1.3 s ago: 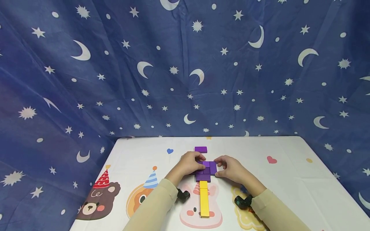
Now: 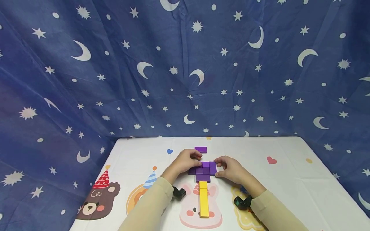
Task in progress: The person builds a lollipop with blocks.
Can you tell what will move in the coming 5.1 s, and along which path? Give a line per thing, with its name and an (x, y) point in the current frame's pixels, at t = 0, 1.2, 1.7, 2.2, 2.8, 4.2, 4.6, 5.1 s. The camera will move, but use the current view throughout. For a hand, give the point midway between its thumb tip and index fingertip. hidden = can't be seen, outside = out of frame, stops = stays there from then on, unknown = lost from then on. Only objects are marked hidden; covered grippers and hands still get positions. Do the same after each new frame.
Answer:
purple rectangular block: (201, 150) (201, 150) (201, 150) (201, 151) (198, 152) (202, 156) stops
left hand: (201, 160) (192, 147) (195, 148) (198, 151) (195, 153) (199, 155) stops

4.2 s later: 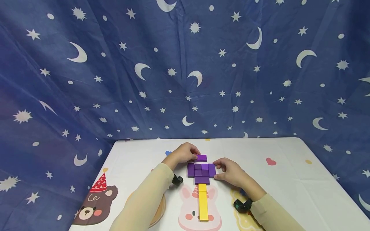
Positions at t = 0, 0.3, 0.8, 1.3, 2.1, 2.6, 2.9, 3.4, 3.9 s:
left hand: (198, 157) (198, 157) (198, 159) (198, 159) (199, 159) (198, 159) (198, 157) (195, 153) (189, 150)

